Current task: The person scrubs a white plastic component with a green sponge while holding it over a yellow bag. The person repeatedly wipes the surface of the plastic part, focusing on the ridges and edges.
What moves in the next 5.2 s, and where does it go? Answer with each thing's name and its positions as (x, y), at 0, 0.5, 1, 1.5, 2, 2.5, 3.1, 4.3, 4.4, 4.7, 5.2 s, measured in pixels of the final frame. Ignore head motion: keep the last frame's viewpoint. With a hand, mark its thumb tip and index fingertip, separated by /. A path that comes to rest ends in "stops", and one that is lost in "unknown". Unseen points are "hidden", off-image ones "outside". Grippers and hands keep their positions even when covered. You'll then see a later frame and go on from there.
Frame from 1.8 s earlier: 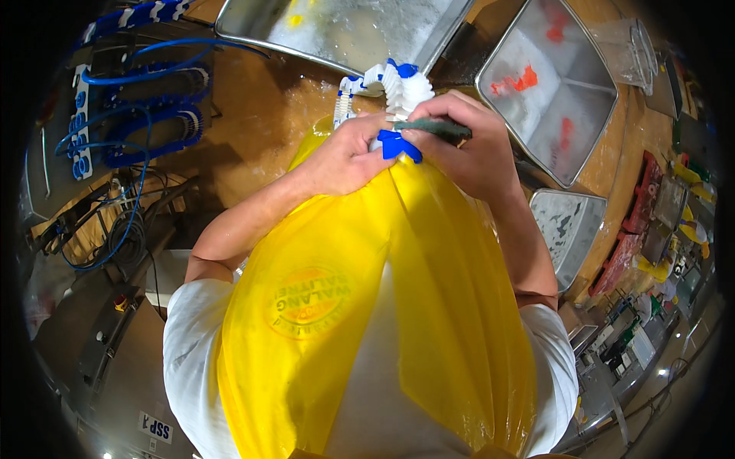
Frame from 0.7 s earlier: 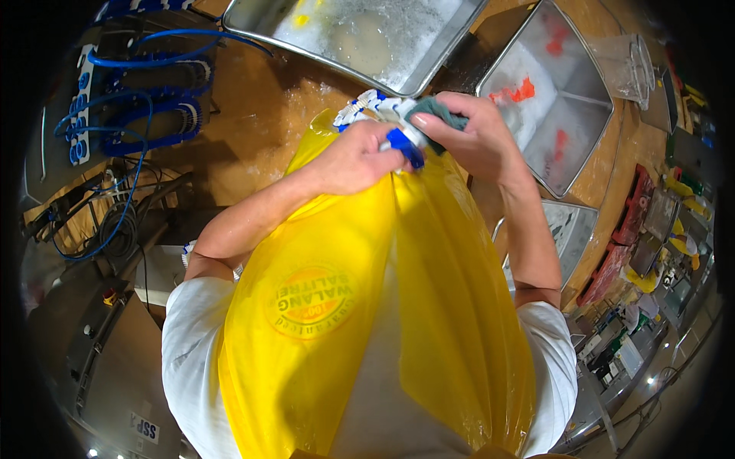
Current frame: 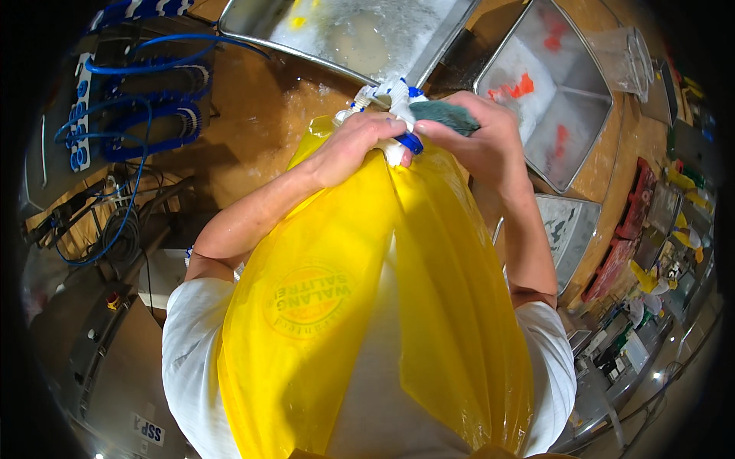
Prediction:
white and blue plastic conveyor chain: (396, 106) (405, 111) (387, 110) (405, 115) (402, 109) (396, 102) (392, 104) (405, 109) (405, 109) (409, 116) (413, 123)
green scouring sponge: (444, 116) (462, 119) (423, 112) (457, 98) (454, 133) (413, 163) (407, 164) (456, 148) (454, 153) (437, 184) (438, 188)
left hand: (393, 134)/(413, 146) (401, 143)/(421, 143) (406, 169)/(412, 165) (398, 156)/(418, 150) (396, 156)/(415, 148) (400, 160)/(410, 153) (397, 178)/(414, 161) (398, 169)/(415, 148) (398, 168)/(414, 147) (403, 180)/(426, 152) (406, 188)/(427, 162)
right hand: (428, 123)/(433, 115) (446, 126)/(439, 112) (411, 128)/(416, 111) (432, 109)/(431, 106) (441, 141)/(441, 127) (420, 155)/(417, 138) (407, 162)/(384, 149) (429, 160)/(434, 148) (428, 159)/(432, 148) (431, 180)/(431, 160) (431, 187)/(430, 162)

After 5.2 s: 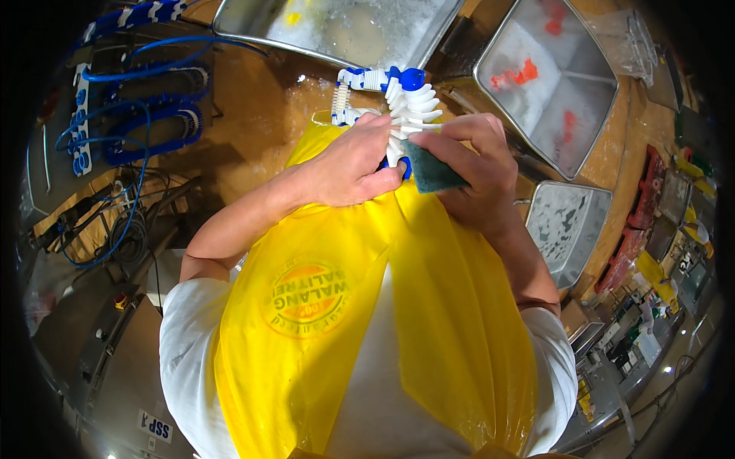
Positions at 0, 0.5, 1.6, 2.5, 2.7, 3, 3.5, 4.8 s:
white and blue plastic conveyor chain: (404, 103) (404, 103) (404, 98) (393, 88) (389, 95) (389, 94) (393, 94) (384, 83)
green scouring sponge: (432, 169) (411, 172) (419, 146) (426, 104) (428, 106) (432, 94) (438, 117) (408, 94)
left hand: (401, 171)/(422, 144) (404, 179)/(419, 151) (396, 170)/(412, 154) (400, 150)/(412, 146) (395, 148)/(408, 146) (392, 139)/(409, 139) (384, 135)/(406, 127) (390, 124)/(400, 129)
right hand: (426, 168)/(420, 140) (407, 176)/(395, 145) (415, 144)/(406, 127) (411, 112)/(414, 96) (406, 115)/(413, 103) (415, 108)/(415, 92) (432, 121)/(427, 101) (397, 96)/(397, 81)

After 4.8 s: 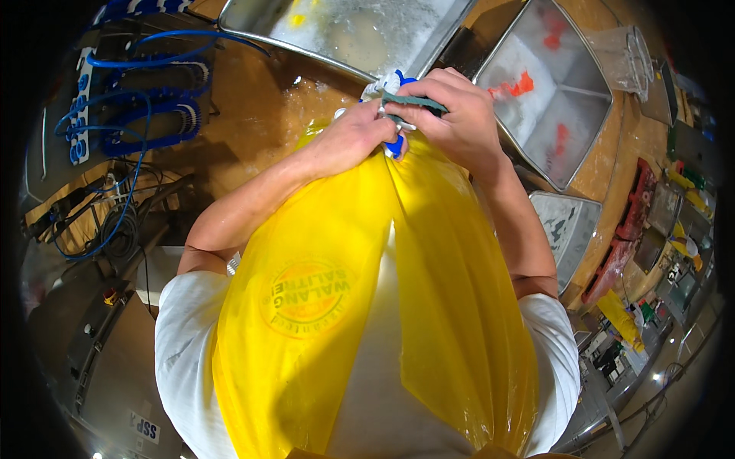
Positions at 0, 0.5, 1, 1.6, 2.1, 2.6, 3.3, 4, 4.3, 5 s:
white and blue plastic conveyor chain: (390, 92) (391, 93) (390, 97) (390, 102) (393, 100) (393, 96) (400, 96) (400, 98) stops
green scouring sponge: (413, 104) (418, 109) (444, 112) (418, 118) (429, 113) (438, 107) (445, 137) (425, 145) (424, 160) (415, 159)
left hand: (394, 132)/(402, 138) (402, 136)/(410, 136) (382, 116)/(415, 110) (410, 141)/(420, 154) (402, 131)/(420, 147) (390, 124)/(409, 132) (390, 152)/(418, 119) (390, 154)/(417, 120) (382, 160)/(409, 131) (384, 166)/(412, 141)
right hand: (403, 106)/(404, 91) (413, 116)/(409, 100) (431, 117)/(428, 101) (407, 125)/(416, 111) (424, 116)/(421, 103) (423, 114)/(428, 101) (420, 135)/(418, 141) (420, 145)/(414, 126) (419, 162)/(411, 141) (409, 161)/(402, 146)

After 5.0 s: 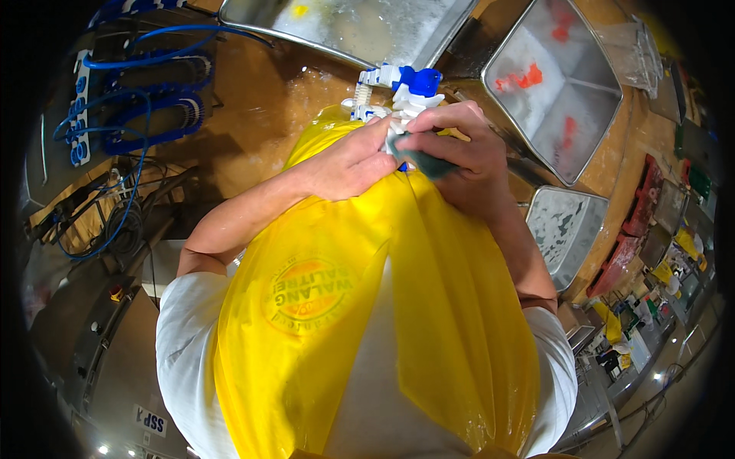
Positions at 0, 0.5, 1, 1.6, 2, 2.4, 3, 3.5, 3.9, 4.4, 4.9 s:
green scouring sponge: (423, 157) (439, 139) (437, 111) (469, 101) (460, 110) (447, 131) (438, 141) (439, 108) (440, 118) (467, 142) (455, 126)
left hand: (390, 163)/(419, 137) (401, 160)/(425, 147) (406, 148)/(431, 133) (403, 128)/(423, 128) (400, 131)/(424, 129) (398, 130)/(422, 120) (399, 149)/(425, 136) (402, 123)/(420, 138) (412, 132)/(429, 136) (410, 136)/(430, 134) (413, 140)/(431, 143)
right hand: (416, 159)/(409, 144) (427, 131)/(421, 115) (425, 110)/(425, 94) (448, 107)/(450, 91) (442, 112)/(444, 97) (434, 134)/(434, 117) (429, 143)/(424, 126) (424, 113)/(428, 97) (435, 122)/(422, 104) (440, 137)/(441, 116) (432, 130)/(438, 112)

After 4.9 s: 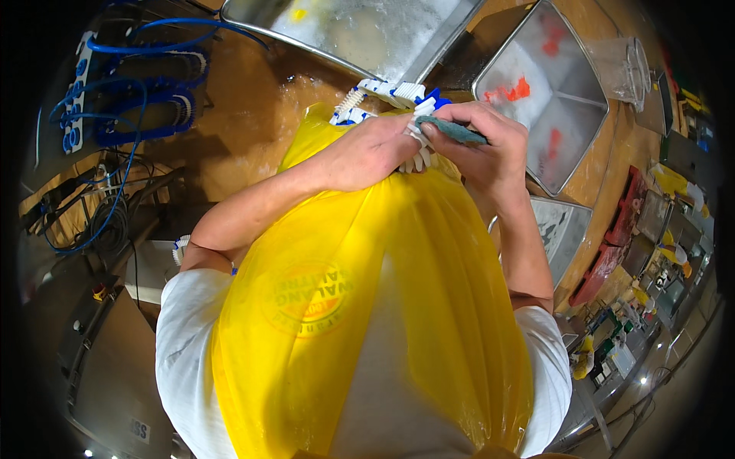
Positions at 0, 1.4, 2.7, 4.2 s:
white and blue plastic conveyor chain: (413, 108) (412, 107) (394, 100) (409, 112)
green scouring sponge: (452, 130) (481, 124) (416, 159) (460, 172)
left hand: (411, 142)/(427, 147) (396, 154)/(430, 138) (389, 170)/(411, 165) (402, 164)/(432, 149)
right hand: (430, 133)/(437, 116) (462, 126)/(457, 109) (413, 155)/(394, 140) (452, 159)/(448, 141)

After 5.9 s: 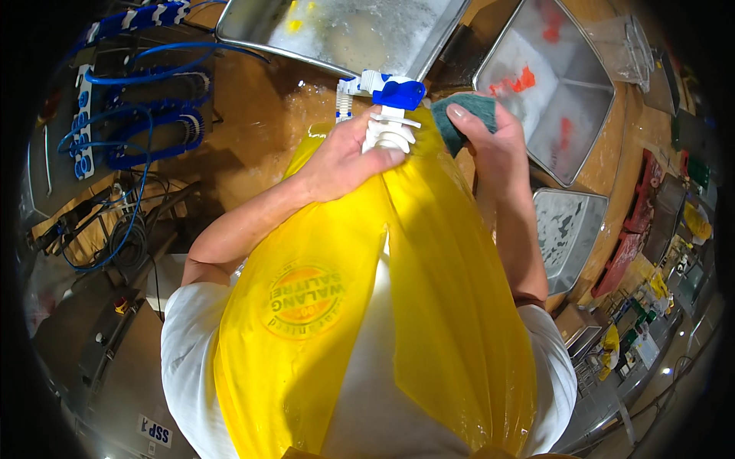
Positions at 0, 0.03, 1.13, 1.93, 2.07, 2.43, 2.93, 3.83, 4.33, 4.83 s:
white and blue plastic conveyor chain: (388, 110) (389, 110) (388, 102) (388, 102) (391, 105) (369, 105) (389, 114) (398, 117) stops
green scouring sponge: (462, 117) (464, 118) (418, 118) (448, 120) (454, 117) (406, 110) (438, 110) (452, 172) (438, 140) (487, 112)
left hand: (389, 150)/(405, 130) (391, 148)/(407, 130) (397, 157)/(418, 164) (387, 134)/(404, 155) (390, 139)/(404, 158) (392, 155)/(400, 171) (394, 151)/(405, 171) (393, 170)/(411, 157) (402, 179)/(414, 176) (399, 170)/(416, 157)
right hand: (451, 107)/(446, 105) (446, 108)/(443, 104) (414, 122)/(410, 110) (423, 120)/(415, 101) (426, 115)/(416, 98) (396, 123)/(393, 97) (413, 119)/(417, 110) (438, 163)/(428, 148) (430, 141)/(421, 126) (457, 125)/(460, 110)

